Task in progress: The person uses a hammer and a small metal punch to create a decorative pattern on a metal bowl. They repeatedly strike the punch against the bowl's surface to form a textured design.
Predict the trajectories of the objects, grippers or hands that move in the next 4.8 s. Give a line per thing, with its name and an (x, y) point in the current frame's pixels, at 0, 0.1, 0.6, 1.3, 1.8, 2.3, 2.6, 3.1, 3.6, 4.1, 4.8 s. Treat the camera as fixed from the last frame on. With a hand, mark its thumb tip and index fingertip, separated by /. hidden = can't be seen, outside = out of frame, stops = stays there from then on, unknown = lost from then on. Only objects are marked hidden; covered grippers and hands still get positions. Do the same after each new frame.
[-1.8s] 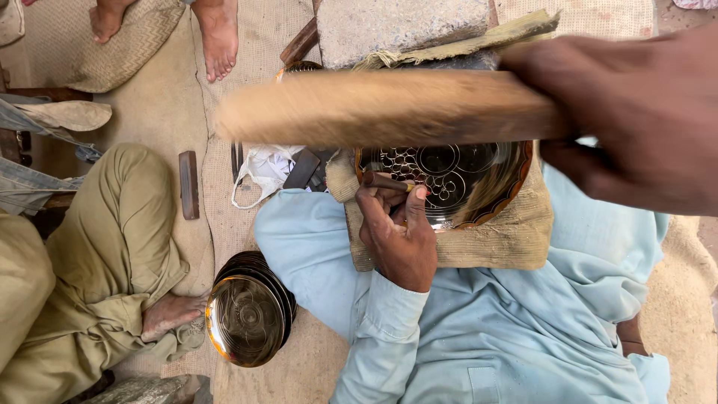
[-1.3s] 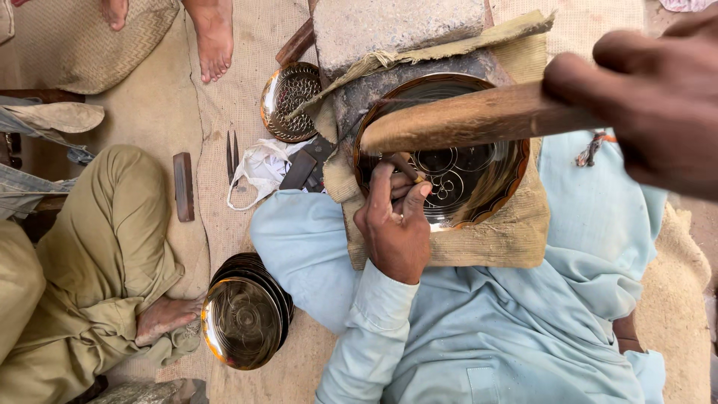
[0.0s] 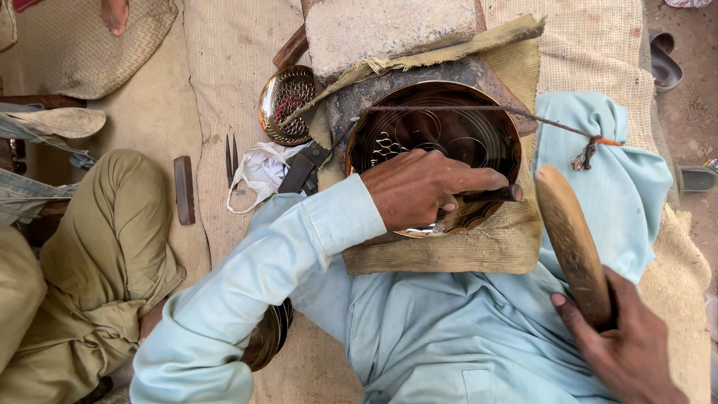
wooden mallet stick: (574, 247) (636, 249) (567, 178) (429, 123) (526, 81) (643, 217) (600, 208) (626, 151) (511, 109) (411, 79) (574, 149)
small metal punch: (494, 194) (496, 195) (460, 172) (397, 181) (433, 161) (498, 190) (500, 180) (482, 170) (403, 181) (408, 172) (463, 174)
left hand: (453, 202)/(517, 179) (449, 201)/(515, 181) (434, 184)/(465, 144) (425, 186)/(395, 173) (440, 188)/(428, 146) (450, 204)/(508, 174) (464, 198)/(524, 162) (454, 190)/(489, 143) (435, 185)/(407, 177) (438, 185)/(411, 169) (458, 193)/(475, 141)
right hand: (558, 309)/(596, 274) (584, 288)/(623, 274) (626, 234)/(624, 188) (567, 125)/(497, 59) (625, 139)/(607, 81) (598, 261)/(628, 226) (601, 259)/(638, 228) (629, 202)/(635, 155) (612, 123)/(576, 68) (566, 86)/(509, 44) (645, 180)/(642, 129)

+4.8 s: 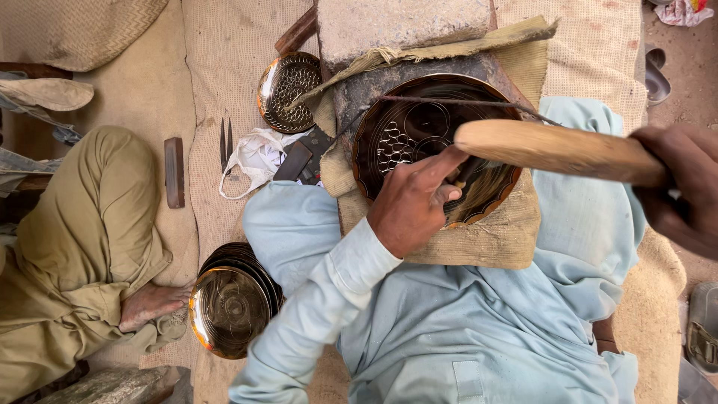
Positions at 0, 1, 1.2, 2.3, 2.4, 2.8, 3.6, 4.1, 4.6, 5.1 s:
wooden mallet stick: (563, 153) (595, 202) (583, 182) (446, 107) (419, 59) (546, 69) (610, 186) (593, 168) (554, 56) (452, 106)
small metal punch: (458, 172) (509, 188) (496, 178) (411, 167) (411, 158) (454, 149) (509, 176) (494, 166) (442, 142) (408, 163)
left hand: (452, 191)/(472, 139) (465, 189)/(533, 170) (455, 189)/(512, 157) (439, 176)/(410, 158) (440, 177)/(413, 151) (450, 179)/(448, 132) (472, 182)/(534, 157) (459, 171)/(521, 140) (446, 171)/(436, 125) (439, 168)/(409, 155)
right hand: (628, 187)/(629, 137) (607, 224)/(638, 203) (618, 215)/(646, 190) (592, 86)/(527, 36) (583, 75)/(530, 35) (649, 113)/(628, 64) (616, 227)/(644, 215) (620, 191)/(643, 175) (635, 101)/(616, 51) (562, 82)/(514, 37)

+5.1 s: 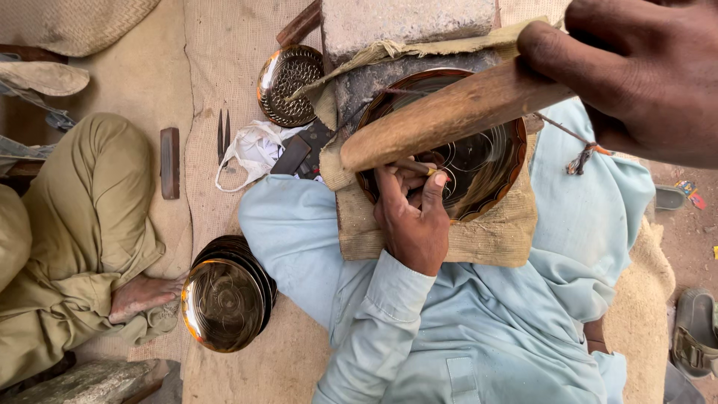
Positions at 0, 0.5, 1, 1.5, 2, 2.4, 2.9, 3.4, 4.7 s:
wooden mallet stick: (460, 112) (486, 102) (588, 139) (640, 194) (682, 119) (587, 31) (454, 110) (580, 102) (595, 172)
small metal punch: (413, 166) (431, 159) (433, 130) (516, 185) (502, 157) (445, 136) (416, 163) (474, 140) (491, 149)
left hand: (443, 173)/(413, 158) (448, 169)/(423, 143) (447, 159)/(436, 111) (463, 171)/(542, 175) (456, 167)/(511, 140) (446, 164)/(442, 119) (439, 174)/(417, 158) (454, 160)/(474, 119) (461, 166)/(510, 131)
right hand: (567, 94)/(524, 48) (595, 78)/(556, 39) (659, 158)/(660, 122) (611, 223)/(653, 215) (621, 185)/(649, 165) (615, 94)/(605, 52) (586, 103)/(532, 44) (630, 145)/(653, 105) (595, 203)/(622, 188)

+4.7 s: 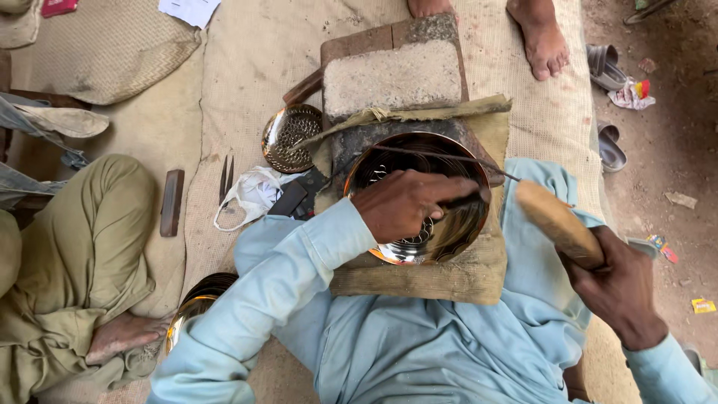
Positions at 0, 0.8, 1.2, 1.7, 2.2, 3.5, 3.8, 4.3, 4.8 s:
wooden mallet stick: (559, 224) (606, 150) (479, 129) (437, 126) (447, 160) (483, 154) (443, 171) (452, 166) (537, 205)
small metal punch: (464, 199) (463, 192) (415, 184) (400, 194) (402, 200) (386, 204) (396, 211) (407, 208) (449, 211)
left hand: (440, 213)/(479, 184) (434, 209)/(469, 175) (416, 206)/(409, 169) (412, 208)/(398, 186) (413, 207)/(395, 185) (412, 218)/(390, 194) (417, 223)/(394, 207) (418, 224)/(404, 196) (434, 229)/(456, 192)
right hand: (562, 252)/(583, 239) (575, 208)/(582, 172) (556, 154)/(535, 106) (534, 150)/(515, 104) (545, 155)/(519, 114) (495, 215)/(511, 182) (526, 179)/(508, 141) (557, 165)/(535, 131) (577, 256)/(590, 223)

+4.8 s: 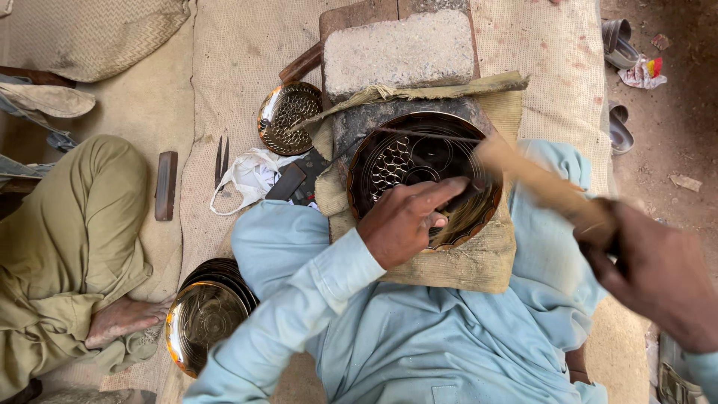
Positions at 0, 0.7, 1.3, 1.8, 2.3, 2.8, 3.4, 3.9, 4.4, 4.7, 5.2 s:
wooden mallet stick: (546, 191) (559, 242) (529, 165) (434, 117) (533, 178) (563, 249) (643, 269) (549, 193) (438, 93) (489, 145) (552, 195)
small metal punch: (457, 200) (482, 222) (408, 189) (409, 189) (448, 187) (487, 216) (489, 228) (455, 185) (402, 188) (428, 185) (466, 187)
left hand: (440, 219)/(465, 180) (444, 227)/(501, 206) (430, 203)/(409, 177) (427, 209)/(408, 180) (437, 210)/(448, 165) (449, 225)/(501, 200) (452, 222)/(511, 216) (442, 206)/(459, 167) (431, 198)/(410, 195) (438, 198)/(422, 169) (449, 208)/(478, 169)
right hand: (587, 244)/(602, 210) (564, 275)/(594, 252) (594, 202)/(591, 164) (565, 155)/(557, 113) (594, 215)/(600, 175) (551, 300)/(586, 268) (557, 290)/(588, 282) (598, 241)/(608, 197) (555, 156)/(536, 98) (592, 158)/(565, 105) (600, 247)/(621, 210)

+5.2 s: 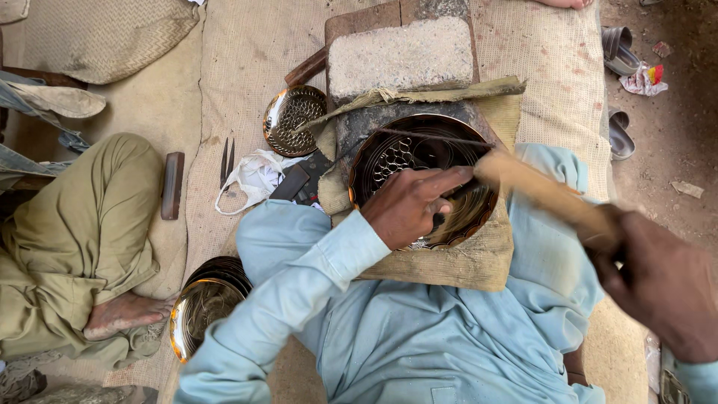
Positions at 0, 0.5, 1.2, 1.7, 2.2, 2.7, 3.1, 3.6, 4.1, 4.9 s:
wooden mallet stick: (547, 200) (572, 227) (537, 168) (494, 146) (494, 135) (561, 154) (537, 111) (510, 140) (540, 174) (564, 181)
small metal punch: (462, 187) (482, 201) (449, 180) (405, 180) (428, 173) (441, 165) (446, 164) (379, 161) (439, 183) (445, 189)
left hand: (447, 208)/(474, 170) (451, 209)/(496, 185) (440, 200)/(463, 159) (427, 191)/(403, 169) (433, 189)/(423, 154) (427, 187)/(443, 148) (430, 187)/(439, 148) (399, 181)/(376, 144) (423, 212)/(442, 169) (422, 212)/(454, 177)
right hand: (594, 250)/(614, 215) (562, 270)/(599, 244) (595, 205)/(608, 163) (581, 162)/(569, 112) (588, 157)/(581, 108) (604, 199)/(617, 162) (589, 166)/(588, 125) (495, 201)/(518, 188) (544, 230)/(568, 191) (558, 235)/(568, 202)

